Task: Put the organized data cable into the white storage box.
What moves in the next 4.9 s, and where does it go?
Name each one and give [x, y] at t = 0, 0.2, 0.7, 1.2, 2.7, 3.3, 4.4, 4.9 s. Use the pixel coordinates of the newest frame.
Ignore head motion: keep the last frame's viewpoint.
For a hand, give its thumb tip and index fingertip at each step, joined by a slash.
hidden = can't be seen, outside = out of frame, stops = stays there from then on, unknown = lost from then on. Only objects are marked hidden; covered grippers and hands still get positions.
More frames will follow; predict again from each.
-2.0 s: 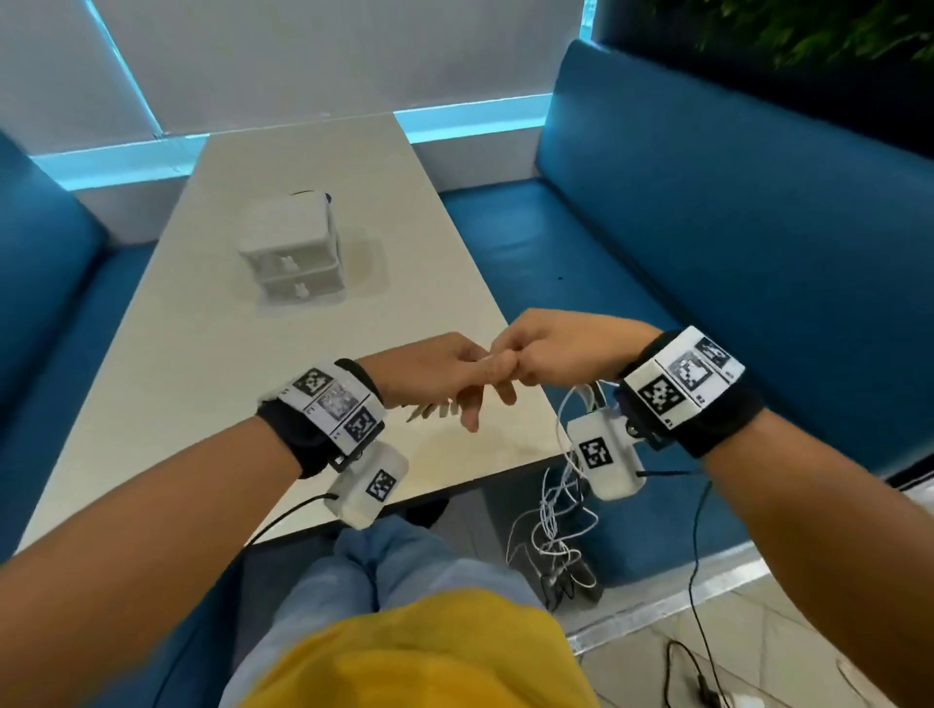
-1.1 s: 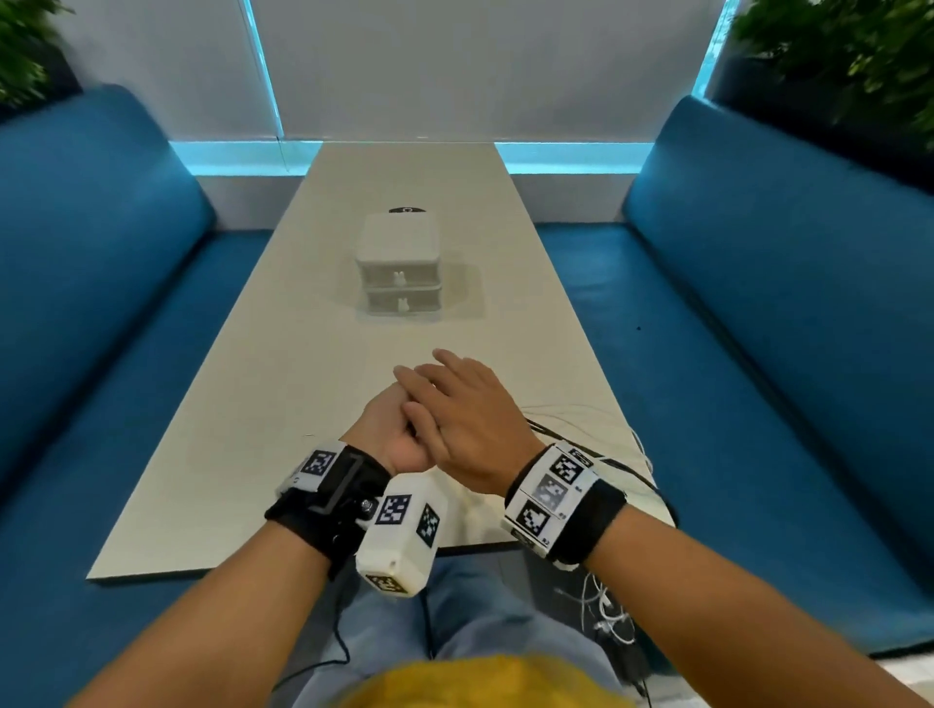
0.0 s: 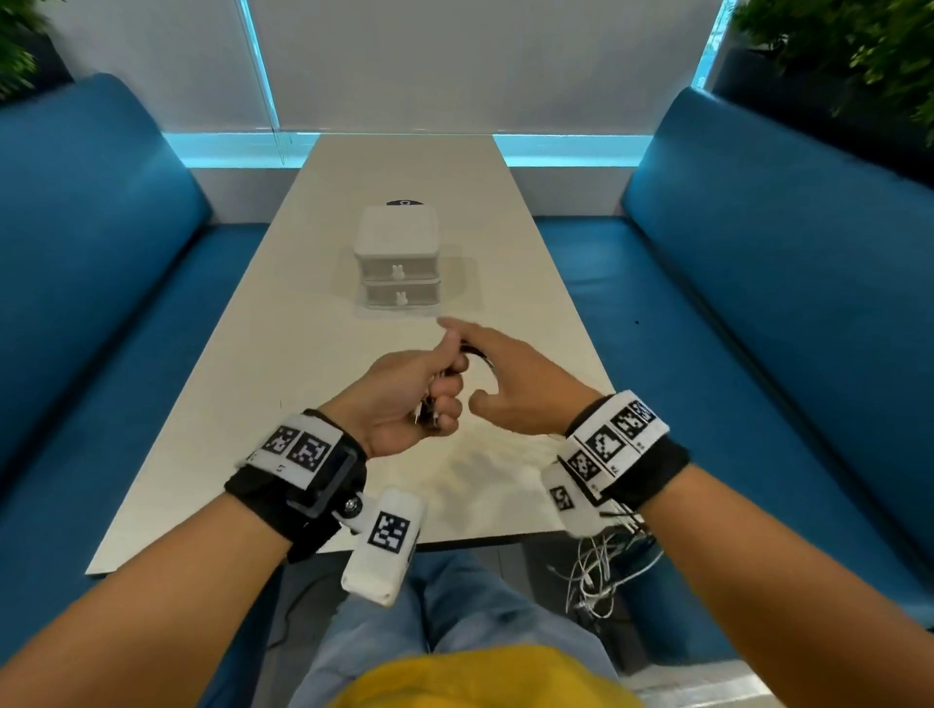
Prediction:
bundle of white and black data cables: [435, 397] [492, 387] [611, 394] [622, 382] [698, 347] [713, 413] [658, 363] [755, 433]
left hand: [454, 326]/[459, 363] [531, 308]/[556, 334] [676, 367]/[641, 427] [677, 354]/[661, 395] [748, 335]/[802, 302] [747, 458]/[701, 470] [708, 384]/[653, 395] [775, 457]/[720, 471]
right hand: [466, 387]/[436, 326] [508, 339]/[504, 348] [592, 309]/[642, 347] [651, 347]/[675, 352] [667, 446]/[705, 489] [683, 473]/[679, 473] [716, 567]/[751, 619] [726, 532]/[731, 460]

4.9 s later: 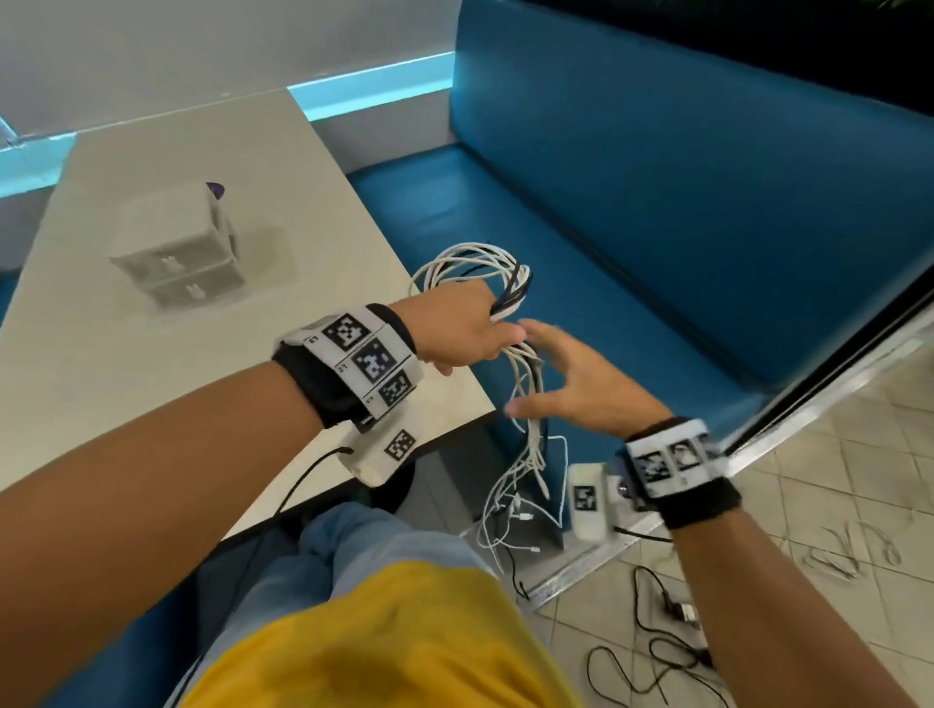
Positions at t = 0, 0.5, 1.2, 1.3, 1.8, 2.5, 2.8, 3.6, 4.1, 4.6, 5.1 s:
bundle of white and black data cables: [501, 309] [510, 278] [475, 348] [448, 346] [300, 351] [178, 408] [211, 421] [213, 428] [196, 400] [135, 400] [199, 419]
left hand: [521, 324]/[485, 354] [543, 286]/[508, 317] [493, 341]/[471, 376] [462, 335]/[430, 369] [322, 365]/[325, 339] [222, 410]/[212, 418] [260, 424]/[232, 441] [275, 448]/[250, 451] [254, 426]/[219, 431] [148, 345]/[179, 356] [204, 356]/[245, 423]
right hand: [511, 404]/[513, 341] [519, 498]/[544, 509] [463, 354]/[432, 301] [435, 350]/[435, 347] [236, 280]/[257, 328] [94, 372]/[127, 370] [147, 388]/[181, 375] [138, 302]/[161, 370] [138, 273]/[138, 353] [181, 460]/[221, 450] [211, 426]/[240, 413]

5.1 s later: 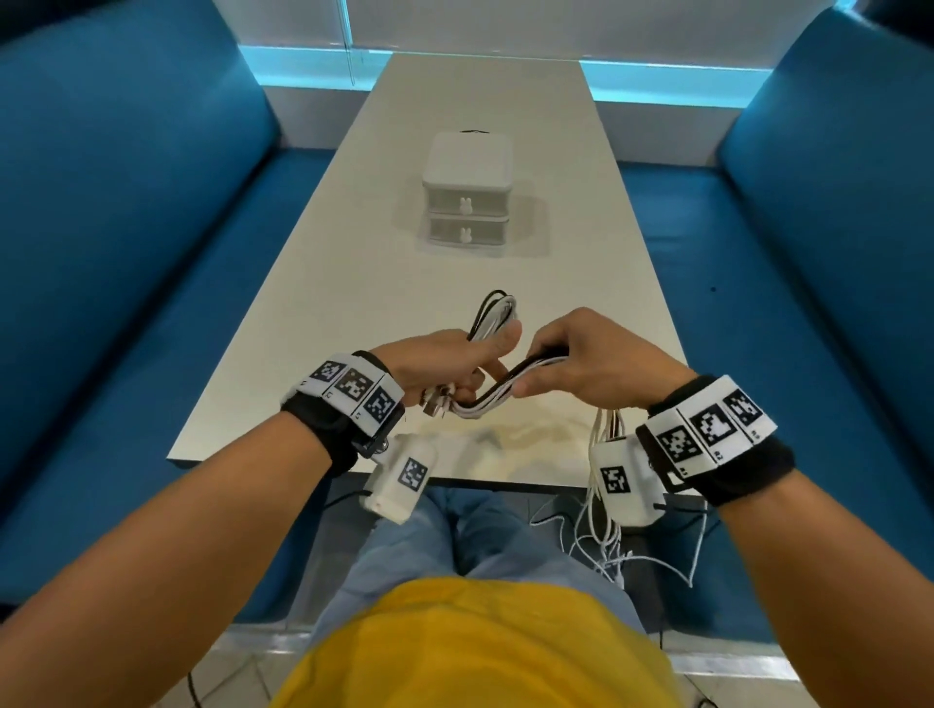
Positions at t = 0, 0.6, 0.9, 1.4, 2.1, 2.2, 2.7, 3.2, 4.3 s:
bundle of white and black data cables: [489, 372] [497, 379] [503, 368] [513, 359] [534, 366] [532, 362] [513, 346] [525, 332] [728, 286]
left hand: [534, 324]/[506, 389] [514, 434]/[527, 439] [541, 381]/[505, 411] [560, 425]/[503, 388] [576, 428]/[553, 423] [560, 416]/[547, 416] [544, 400]/[546, 388] [536, 397]/[557, 396] [794, 226]/[766, 282]
right hand: [503, 387]/[523, 384] [496, 387]/[526, 331] [525, 375]/[532, 351] [502, 329]/[532, 331] [494, 302]/[527, 322] [488, 299]/[525, 312] [489, 218]/[512, 246] [520, 202]/[504, 255] [731, 455]/[761, 471]

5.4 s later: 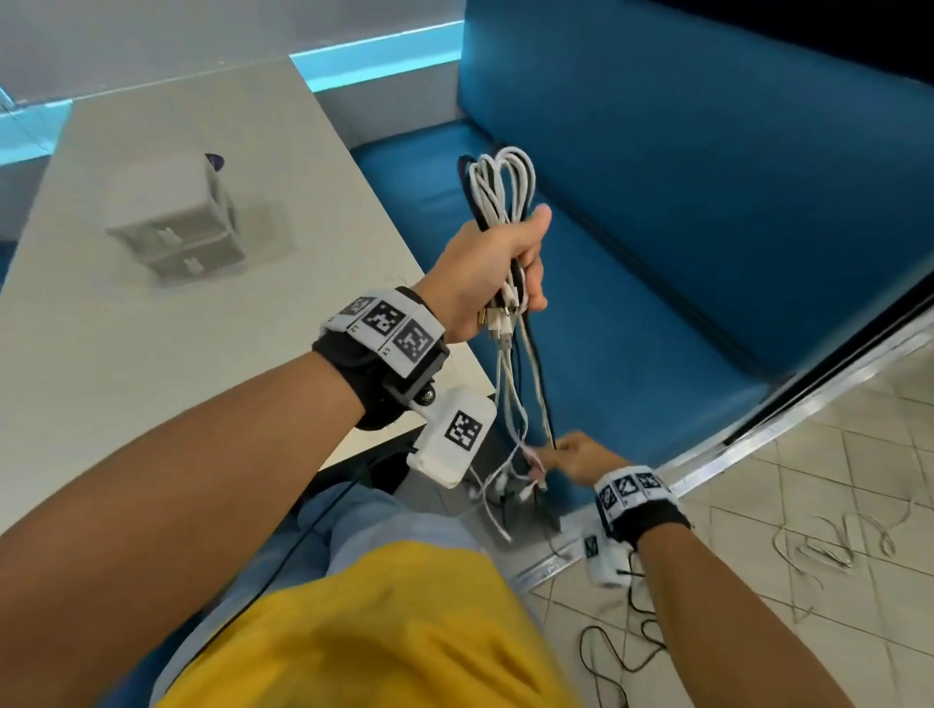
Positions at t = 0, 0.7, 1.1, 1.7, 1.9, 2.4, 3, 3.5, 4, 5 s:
bundle of white and black data cables: [505, 270] [492, 300] [461, 284] [501, 306] [483, 284] [405, 274] [372, 310] [347, 297] [334, 298] [341, 275]
left hand: [546, 219]/[523, 269] [537, 259]/[511, 300] [501, 242]/[476, 283] [539, 264]/[516, 310] [515, 240]/[504, 285] [422, 245]/[417, 276] [414, 366]/[385, 349] [387, 333]/[394, 342] [381, 295]/[345, 317] [383, 331]/[342, 318]
right hand: [522, 443]/[535, 473] [530, 504]/[541, 464] [543, 502]/[545, 480] [549, 390]/[538, 366] [480, 378]/[465, 340] [459, 329]/[486, 323] [386, 314]/[398, 316] [351, 293]/[389, 272] [361, 270]/[371, 262] [351, 158]/[318, 203]

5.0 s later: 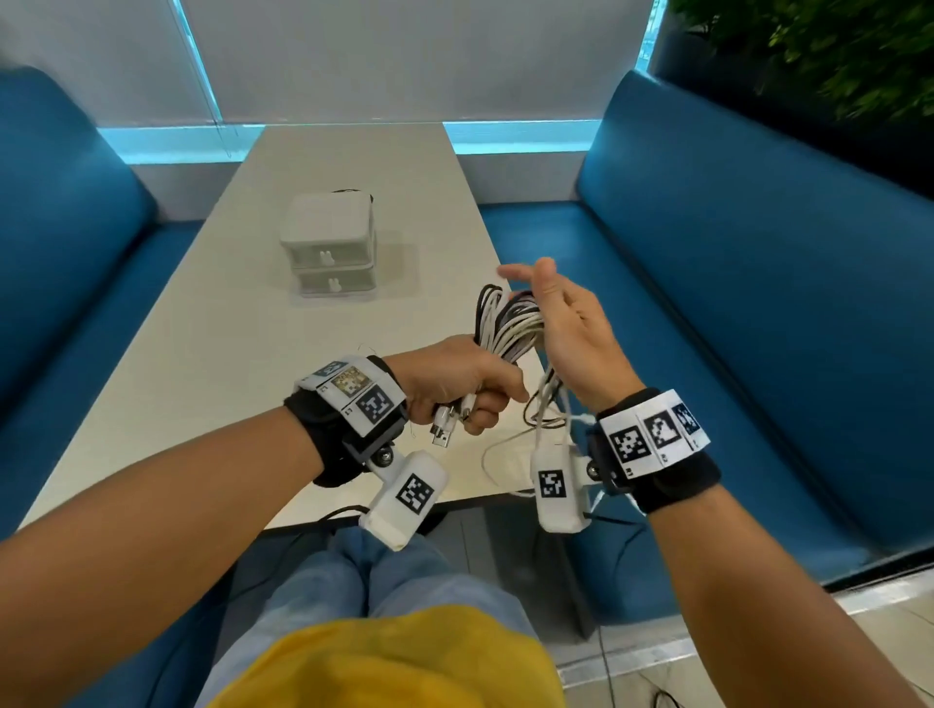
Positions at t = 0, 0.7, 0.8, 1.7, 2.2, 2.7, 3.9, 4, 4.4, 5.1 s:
bundle of white and black data cables: [499, 343] [507, 349] [508, 350] [510, 346] [516, 351] [510, 357] [479, 289] [521, 304] [594, 345] [550, 332]
left hand: [516, 400]/[493, 382] [520, 407]/[503, 396] [522, 408]/[507, 402] [531, 389]/[540, 389] [542, 371]/[543, 379] [554, 398]/[572, 398] [506, 287]/[525, 274] [552, 305]/[573, 294] [626, 356]/[646, 350] [583, 305]/[573, 338]
right hand: [544, 251]/[495, 276] [465, 318]/[483, 307] [469, 316]/[489, 312] [514, 239]/[515, 295] [481, 285]/[495, 266] [472, 263]/[490, 282] [588, 458]/[612, 483] [586, 496]/[605, 498] [657, 538]/[669, 396] [561, 420]/[568, 433]

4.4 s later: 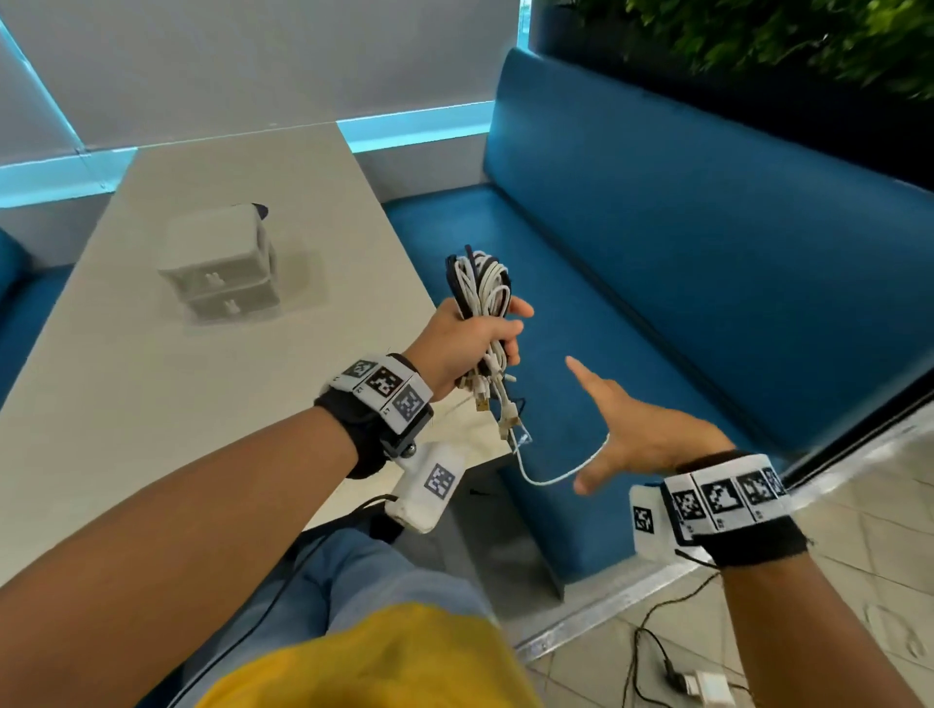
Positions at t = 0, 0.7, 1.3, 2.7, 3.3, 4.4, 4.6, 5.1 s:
bundle of white and black data cables: [483, 321] [441, 316] [430, 336] [415, 392] [409, 388] [381, 365] [384, 376] [355, 367]
left hand: [515, 326]/[531, 317] [467, 284]/[464, 318] [467, 296]/[455, 334] [447, 345]/[453, 395] [459, 415]/[449, 418] [419, 404]/[419, 404] [412, 416]/[417, 417] [395, 419]/[382, 414]
right hand: [572, 492]/[568, 356] [468, 400]/[477, 411] [423, 406]/[440, 388] [434, 330]/[446, 367] [403, 322]/[443, 344] [372, 313]/[404, 324] [364, 290]/[384, 311] [361, 325]/[358, 295]

